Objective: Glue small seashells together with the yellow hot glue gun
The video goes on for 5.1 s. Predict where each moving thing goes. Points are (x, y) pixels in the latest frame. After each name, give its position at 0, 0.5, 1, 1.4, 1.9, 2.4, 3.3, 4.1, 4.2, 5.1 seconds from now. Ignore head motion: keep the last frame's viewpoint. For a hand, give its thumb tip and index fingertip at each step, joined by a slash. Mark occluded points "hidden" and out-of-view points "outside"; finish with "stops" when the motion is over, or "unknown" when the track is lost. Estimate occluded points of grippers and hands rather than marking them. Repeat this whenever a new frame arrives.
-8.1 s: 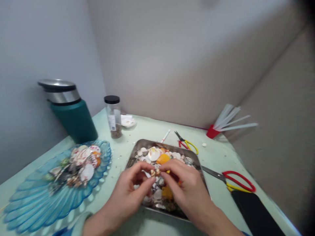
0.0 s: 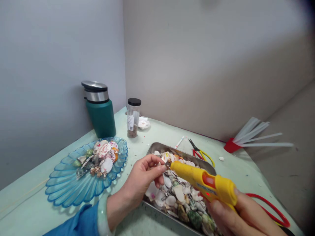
small brown speckled seashell cluster: (165, 167) (165, 166) (166, 166) (167, 168) (182, 185) (180, 180) (179, 179) (180, 184) stops
left hand: (167, 166)/(164, 166) (167, 166)/(164, 166) (167, 164)/(164, 165) (168, 167)/(166, 169) (181, 183)/(177, 184) (178, 176)/(176, 173) (176, 182)/(176, 177) (179, 187)/(178, 181) (179, 188)/(177, 181) (177, 188)/(180, 180)

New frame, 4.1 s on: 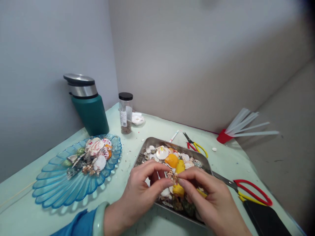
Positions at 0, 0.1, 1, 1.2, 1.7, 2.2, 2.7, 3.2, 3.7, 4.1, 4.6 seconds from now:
left hand: (172, 179)/(171, 174) (172, 180)/(170, 174) (170, 180)/(173, 172) (170, 180)/(172, 173) (170, 181)/(174, 175) (169, 182)/(176, 175) (169, 180)/(170, 163) (169, 175)/(167, 176) (170, 177)/(167, 181) (168, 177)/(167, 178) (169, 179)/(171, 180)
right hand: (181, 180)/(178, 185) (180, 179)/(178, 184) (179, 176)/(182, 189) (179, 176)/(182, 189) (178, 178)/(182, 191) (179, 179)/(182, 192) (180, 175)/(183, 188) (181, 177)/(180, 185) (181, 176)/(181, 186) (182, 177)/(180, 181) (186, 178)/(181, 180)

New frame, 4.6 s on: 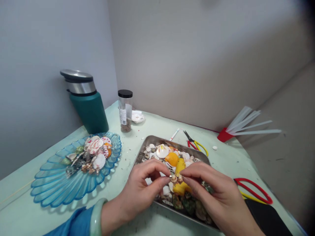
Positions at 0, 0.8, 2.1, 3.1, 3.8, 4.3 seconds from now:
left hand: (170, 178)/(171, 179) (170, 183)/(176, 186) (170, 176)/(170, 182) stops
right hand: (187, 177)/(182, 179) (195, 179)/(185, 183) (189, 181)/(182, 181) stops

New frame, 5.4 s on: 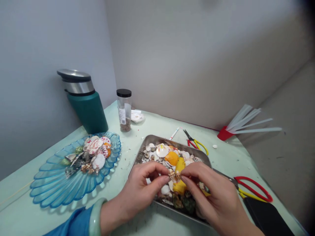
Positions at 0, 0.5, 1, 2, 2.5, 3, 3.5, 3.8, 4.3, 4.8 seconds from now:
small brown speckled seashell cluster: (175, 176) (176, 174) (175, 174) (174, 185) (171, 175) (171, 179) (171, 180) (170, 180) (171, 177) (171, 176)
left hand: (168, 177)/(169, 178) (169, 176)/(170, 182) (171, 178)/(169, 182) (170, 181)/(171, 186) (169, 176)/(165, 176) (172, 180)/(166, 179) (169, 180)/(167, 183) (169, 181)/(167, 184) (171, 176)/(165, 175) (171, 178)/(166, 178)
right hand: (186, 177)/(182, 181) (187, 179)/(184, 182) (189, 179)/(185, 184) (181, 182)/(179, 187) (181, 182)/(175, 178) (180, 183)/(175, 178) (182, 184)/(170, 177) (182, 184)/(169, 175) (182, 182)/(175, 182) (178, 180)/(177, 188)

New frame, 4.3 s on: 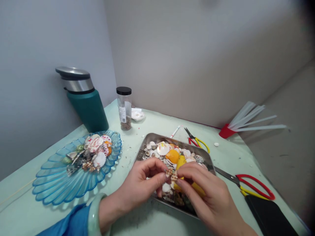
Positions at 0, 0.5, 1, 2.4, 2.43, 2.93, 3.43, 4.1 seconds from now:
small brown speckled seashell cluster: (172, 175) (172, 174) (172, 177) (171, 176) (171, 176) (174, 169) (132, 169) (78, 167)
left hand: (172, 174)/(166, 173) (172, 176)/(167, 176) (168, 167)/(167, 171) (169, 169)/(165, 174) (168, 169)/(165, 174) (168, 172)/(168, 173) (148, 171)/(147, 174) (83, 159)/(87, 162)
right hand: (183, 180)/(176, 180) (179, 178)/(178, 186) (176, 176)/(178, 183) (180, 172)/(180, 181) (181, 172)/(180, 181) (183, 170)/(180, 175) (187, 178)/(183, 170) unknown

